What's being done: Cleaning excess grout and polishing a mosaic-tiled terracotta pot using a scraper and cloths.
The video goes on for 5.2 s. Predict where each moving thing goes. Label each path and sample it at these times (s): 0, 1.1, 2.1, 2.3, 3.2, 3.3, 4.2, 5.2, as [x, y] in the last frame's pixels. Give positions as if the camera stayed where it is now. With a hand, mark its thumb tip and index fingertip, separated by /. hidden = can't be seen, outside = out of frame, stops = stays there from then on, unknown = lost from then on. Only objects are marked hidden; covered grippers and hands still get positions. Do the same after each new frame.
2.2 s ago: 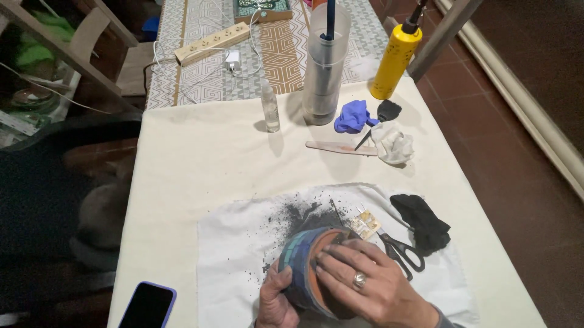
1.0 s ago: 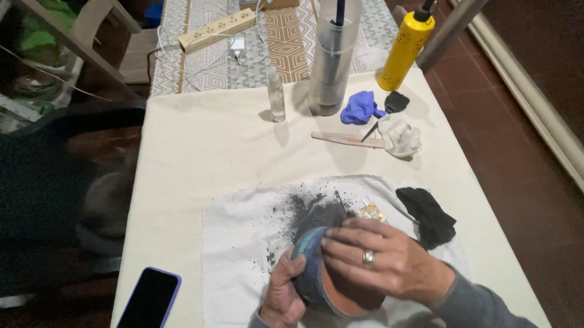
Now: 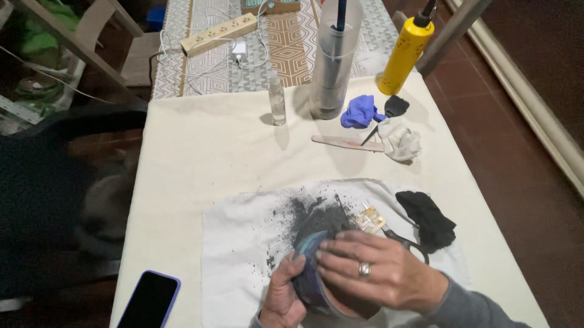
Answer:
blue mosaic terracotta pot: [330, 275] [332, 275] [324, 267] [320, 250] [339, 247] [338, 238] [322, 261] [326, 263]
dark sandpaper piece: [332, 233] hidden [379, 209] [386, 205] hidden hidden [337, 217] [329, 237]
left hand: [303, 262]/[318, 243] [300, 259]/[315, 246] [302, 275]/[313, 234] [320, 283]/[312, 241] [313, 258]/[330, 233] [341, 286]/[340, 243] [290, 254]/[300, 227] [295, 256]/[311, 235]
right hand: [335, 277]/[321, 265] [335, 269]/[320, 258] [389, 222]/[384, 197] [397, 217]/[392, 195] [365, 238]/[354, 230] [363, 243]/[357, 226] [344, 241]/[339, 219] [325, 271]/[315, 259]

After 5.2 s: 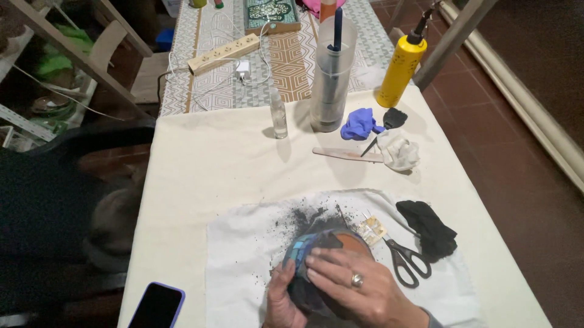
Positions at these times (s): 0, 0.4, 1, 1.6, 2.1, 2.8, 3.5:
blue mosaic terracotta pot: [324, 272] [324, 276] [323, 267] [311, 263] [302, 257] stops
dark sandpaper piece: [325, 244] [330, 224] [318, 265] [326, 250] [341, 262] [355, 273] [351, 276]
left hand: [294, 264]/[310, 243] [291, 261]/[308, 246] [280, 257]/[297, 246] [280, 261]/[293, 239] [257, 262]/[267, 249] [246, 257]/[263, 241] [284, 275]/[290, 248]
right hand: [322, 279]/[312, 267] [333, 270]/[317, 256] [331, 317]/[312, 305] [329, 288]/[316, 272] [394, 260]/[380, 243] [367, 272]/[356, 250] [367, 264]/[357, 242]

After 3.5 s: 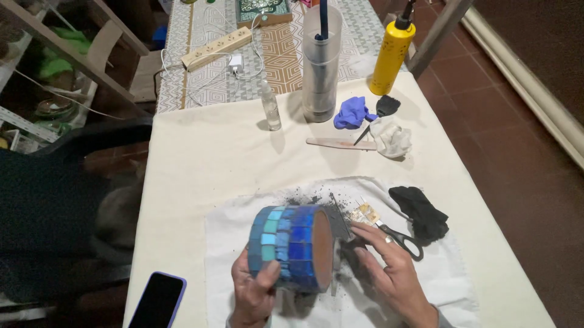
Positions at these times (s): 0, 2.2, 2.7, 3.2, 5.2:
blue mosaic terracotta pot: [290, 248] hidden [276, 260] [222, 251] [233, 257]
dark sandpaper piece: [347, 256] [347, 256] [347, 256] [347, 256] [355, 159]
small clear spray bottle: [271, 107] [271, 107] [283, 119] [389, 191] hidden
right hand: [359, 254]/[349, 233] [310, 180]/[305, 149] [272, 125]/[286, 91] [388, 215]/[385, 189] [373, 170]/[364, 157]

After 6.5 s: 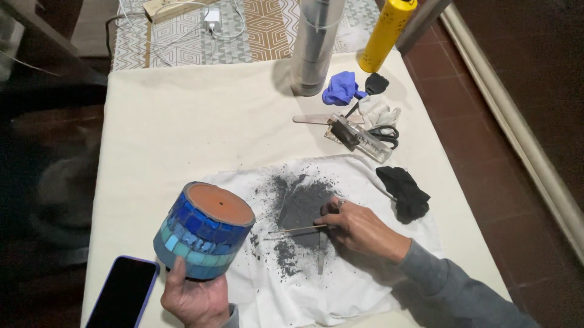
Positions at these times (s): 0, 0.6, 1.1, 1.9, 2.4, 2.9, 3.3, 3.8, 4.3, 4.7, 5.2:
blue mosaic terracotta pot: [204, 231] [200, 230] [200, 235] [200, 242] [187, 245] [172, 245] [175, 240] [185, 230] [185, 227] [195, 224] [200, 226]
long thin metal rod: [306, 228] [357, 153] [315, 139] stops
metal tweezers: [322, 252] [344, 157] [310, 135] stops
black cloth: [403, 193] [403, 193] [416, 175] [419, 176] [424, 170] stops
white work cloth: [315, 241] [315, 241] [315, 241] [315, 241] [304, 244] [269, 242] [261, 247] [265, 245] [286, 215] [291, 219] [297, 221]
right hand: [335, 235]/[318, 228] [371, 161]/[363, 158] [383, 186]/[389, 152] [401, 202]/[423, 213] [379, 213]/[390, 212] [260, 263]/[239, 216] [294, 313]/[280, 264] [302, 173]/[316, 170] [343, 136]/[340, 133] [318, 228]/[313, 224] [353, 189]/[338, 160]

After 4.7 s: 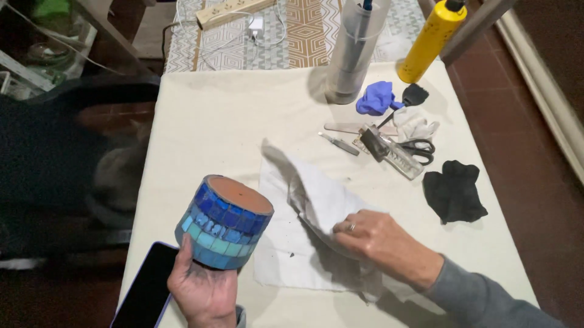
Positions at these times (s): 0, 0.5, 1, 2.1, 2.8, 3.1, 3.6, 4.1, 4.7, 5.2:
blue mosaic terracotta pot: [224, 222] [229, 224] [221, 223] [300, 197] [317, 198] [317, 193] [329, 204] [314, 202] [305, 197] [319, 211]
small clear spray bottle: [398, 157] [398, 157] [398, 157] [398, 150] [425, 181] [408, 206] [399, 208] [392, 217] [369, 208] [378, 202]
left hand: [188, 243]/[199, 219] [192, 239]/[203, 216] [185, 243]/[198, 216] [258, 215]/[278, 187] [310, 236]/[315, 196] [319, 239]/[325, 195] [314, 237]/[324, 205] [312, 248]/[318, 192] [314, 254]/[312, 182] [310, 246]/[318, 178]
right hand: [342, 240]/[337, 235] [382, 204]/[368, 173] [309, 193]/[312, 191] [409, 161]/[404, 137] [431, 164]/[411, 135] [418, 172]/[387, 149] [414, 176]/[398, 141] [375, 206]/[389, 151] [362, 224]/[360, 183] [374, 212]/[371, 172]

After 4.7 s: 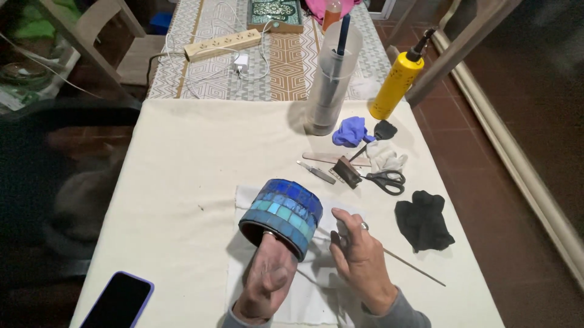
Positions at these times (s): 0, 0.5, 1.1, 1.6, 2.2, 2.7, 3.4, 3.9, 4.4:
blue mosaic terracotta pot: [281, 219] [294, 233] [315, 226] [313, 234] stops
small clear spray bottle: [343, 232] [352, 227] [376, 226] [368, 240] hidden hidden [338, 283] [333, 284] hidden
left hand: [288, 276]/[289, 206] [285, 268]/[294, 201] [303, 265]/[308, 226] [302, 276]/[302, 240] [308, 293]/[296, 311] outside outside outside outside
right hand: [337, 248]/[335, 208] [349, 237]/[345, 197] [365, 238]/[376, 192] [364, 254]/[358, 208] [345, 246]/[340, 207] [349, 254]/[342, 213] [334, 281]/[336, 250] [333, 289]/[327, 252] [347, 300]/[340, 268]

